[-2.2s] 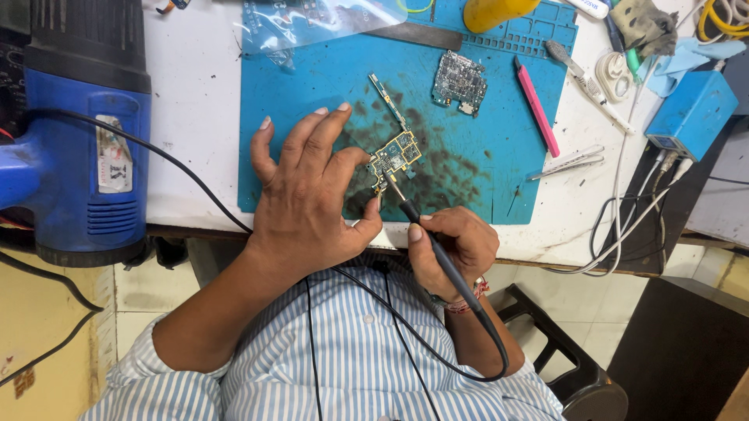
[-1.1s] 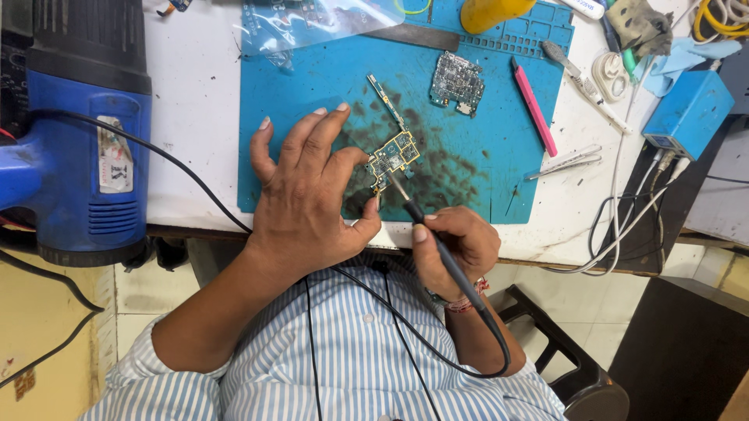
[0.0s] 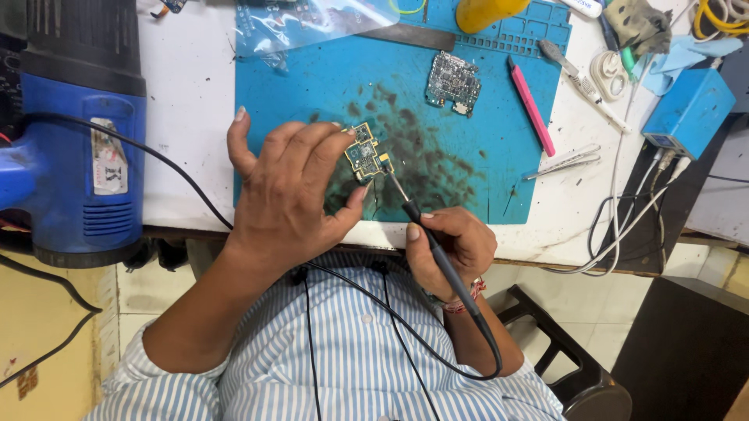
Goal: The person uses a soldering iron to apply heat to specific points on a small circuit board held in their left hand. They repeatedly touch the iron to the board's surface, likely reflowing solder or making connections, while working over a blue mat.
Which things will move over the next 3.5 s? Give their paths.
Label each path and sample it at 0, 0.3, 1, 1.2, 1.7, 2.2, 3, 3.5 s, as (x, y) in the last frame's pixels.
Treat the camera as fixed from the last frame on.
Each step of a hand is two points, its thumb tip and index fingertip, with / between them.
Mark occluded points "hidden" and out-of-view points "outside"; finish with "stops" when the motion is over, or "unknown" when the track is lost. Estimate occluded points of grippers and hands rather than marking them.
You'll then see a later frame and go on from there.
right hand: (416, 223)/(430, 217) (405, 224)/(419, 218) stops

